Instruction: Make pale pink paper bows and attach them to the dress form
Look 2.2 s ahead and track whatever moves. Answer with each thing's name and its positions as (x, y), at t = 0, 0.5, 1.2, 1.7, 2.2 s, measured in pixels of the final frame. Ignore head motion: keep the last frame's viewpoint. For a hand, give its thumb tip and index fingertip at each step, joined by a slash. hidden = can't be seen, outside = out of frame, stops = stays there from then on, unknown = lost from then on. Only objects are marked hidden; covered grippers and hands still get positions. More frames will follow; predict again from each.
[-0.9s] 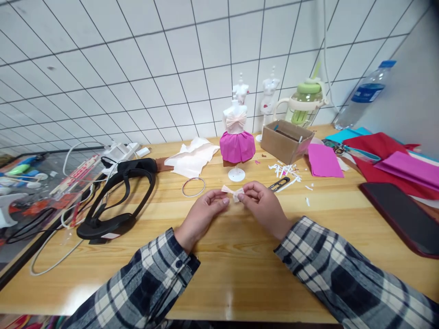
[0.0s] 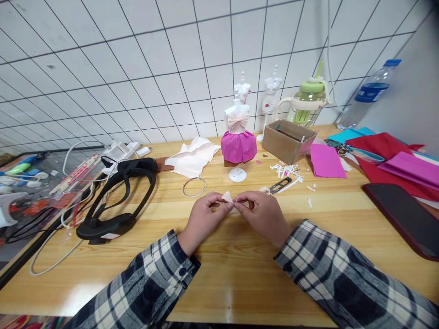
left hand: (234, 204)/(232, 205) (235, 213)/(234, 215) (232, 210)/(230, 213) (236, 210)/(234, 209) (236, 206)/(234, 206)
right hand: (236, 203)/(235, 203) (235, 212)/(235, 213) (235, 207)/(236, 211) (249, 200)/(239, 181) (235, 203)/(235, 203)

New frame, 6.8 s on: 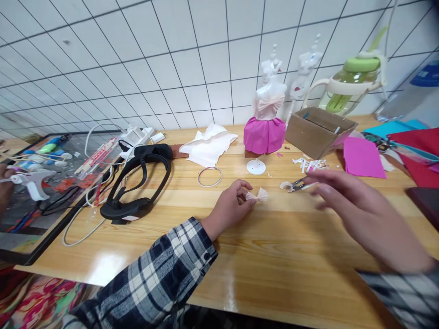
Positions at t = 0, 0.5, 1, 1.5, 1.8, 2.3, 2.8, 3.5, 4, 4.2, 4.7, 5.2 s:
pale pink paper bow: (257, 196) (261, 190) (260, 188) (257, 189) (256, 189) (252, 192) (253, 201) (256, 194) (257, 192) (257, 193) (257, 197) (255, 204)
left hand: (256, 201)/(252, 192) (257, 197)/(248, 181) (256, 194)/(253, 194) (252, 192)/(251, 194) (249, 191)/(249, 193) (253, 195)/(250, 194) (255, 203)/(253, 202) (251, 195)/(251, 194) (254, 197)/(251, 194) (252, 196)/(250, 195) (247, 194)/(249, 195) (219, 189)/(229, 179)
right hand: (322, 196)/(316, 182) (262, 192)/(261, 179) (261, 187)/(257, 176) (260, 192)/(259, 177) (261, 190)/(262, 177) (259, 195)/(257, 179) (255, 200)/(253, 193) (259, 193)/(259, 187) (258, 193)/(258, 192) (257, 194)/(258, 192) (267, 199)/(259, 199) (294, 178)/(284, 175)

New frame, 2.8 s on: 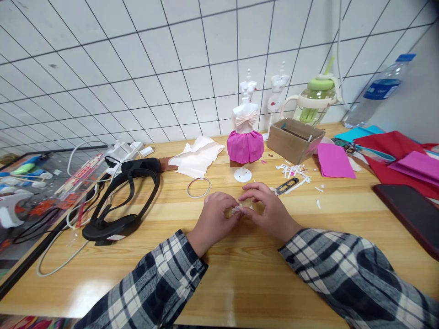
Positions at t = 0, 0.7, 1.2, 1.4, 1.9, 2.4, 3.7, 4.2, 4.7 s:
pale pink paper bow: (239, 209) (241, 202) (243, 201) (243, 201) (243, 205) (241, 212) stops
thin roll of double-sided tape: (199, 187) (199, 187) (199, 187) (199, 187) (199, 187) hidden (232, 192) (241, 195) (232, 198)
left hand: (243, 211)/(241, 210) (239, 204)/(239, 203) (241, 205)/(239, 203) (240, 204)/(238, 203) (235, 203)/(236, 204) (208, 200)/(218, 190) (237, 211)/(245, 209) (239, 214)/(244, 212) (240, 215)/(243, 214)
right hand: (242, 208)/(240, 201) (244, 201)/(246, 195) (244, 201)/(245, 200) (243, 202)/(245, 200) (254, 206)/(246, 207) (277, 184)/(268, 182) (244, 206)/(246, 192) (243, 207)/(257, 207) (242, 209)/(247, 206)

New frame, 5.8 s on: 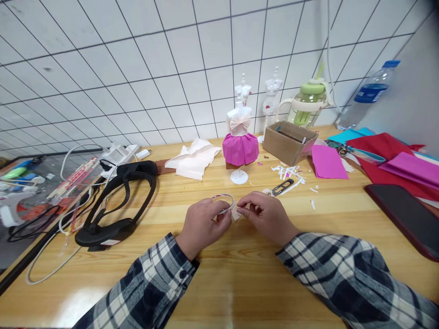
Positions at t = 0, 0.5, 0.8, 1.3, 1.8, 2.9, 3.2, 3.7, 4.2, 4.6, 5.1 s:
thin roll of double-sided tape: (222, 204) (225, 206) (223, 204) (223, 200) (222, 201) (192, 182) (207, 191) stops
short white strip of tape: hidden hidden hidden hidden hidden (242, 199) (240, 204) (238, 213) (237, 196) (241, 200) (242, 207)
left hand: (227, 212)/(227, 213) (230, 215)/(230, 217) (229, 211)/(231, 213) (229, 206)/(233, 210) (228, 209)/(229, 211) (202, 184)/(203, 185) (217, 192)/(218, 190) (237, 215)/(236, 219) (230, 205)/(241, 198) (239, 215)/(246, 203) (238, 216)/(242, 210)
right hand: (239, 210)/(239, 208) (240, 209)/(239, 203) (241, 210)/(242, 212) (240, 210)/(242, 213) (240, 212)/(242, 217) (248, 201)/(250, 204) (244, 206)/(246, 210) (241, 214)/(244, 216) (244, 203)/(242, 199) (245, 204)/(243, 204) (244, 209)/(244, 211)

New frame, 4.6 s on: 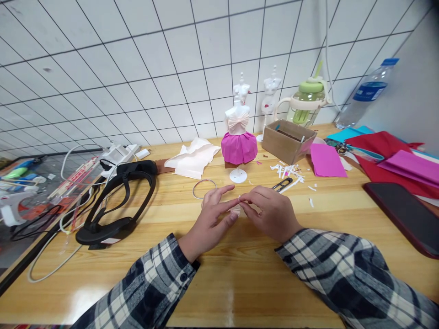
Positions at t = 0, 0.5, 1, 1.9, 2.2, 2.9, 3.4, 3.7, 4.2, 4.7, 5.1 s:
short white strip of tape: (239, 198) (240, 206) (231, 208) (234, 208) (235, 210) (233, 210) (235, 209) (235, 207) (234, 208) (230, 207) (230, 207)
left hand: (237, 214)/(245, 201) (237, 214)/(241, 209) (229, 206)/(230, 209) (232, 209)/(234, 212) (232, 209)/(234, 213) (232, 213)/(232, 218) (232, 212)/(234, 215) (231, 210)/(234, 213) (233, 209)/(235, 212) (230, 207)/(231, 212) (229, 207)/(233, 210)
right hand: (243, 203)/(242, 202) (243, 207)/(243, 209) (236, 209)/(231, 208) (238, 211)/(236, 212) (240, 212)/(238, 213) (239, 214)/(236, 214) (238, 213)/(238, 215) (239, 208)/(241, 209) (237, 210)/(234, 209) (237, 212)/(230, 210) (238, 211)/(231, 209)

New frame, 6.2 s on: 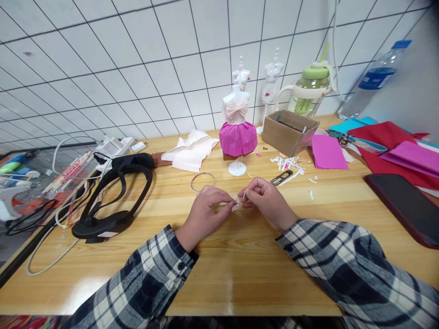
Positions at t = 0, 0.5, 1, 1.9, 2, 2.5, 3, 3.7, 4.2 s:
pale pink paper bow: (235, 206) (235, 206) (235, 206) (235, 206) (235, 206) (233, 205) (237, 199) (232, 199) (230, 198)
left hand: (233, 203)/(236, 205) (233, 202)/(236, 204) (233, 202)/(235, 201) (231, 201)/(235, 200) (227, 197)/(231, 194) (227, 202)/(224, 200) (221, 187)/(232, 206) (233, 200)/(230, 204) (233, 198)/(229, 203)
right hand: (243, 193)/(249, 192) (258, 183)/(251, 172) (239, 197)/(235, 193) (240, 197)/(241, 200) (242, 193)/(242, 195) (237, 206)/(240, 170) (251, 197)/(244, 171) (244, 210)/(233, 199) (238, 202)/(238, 201)

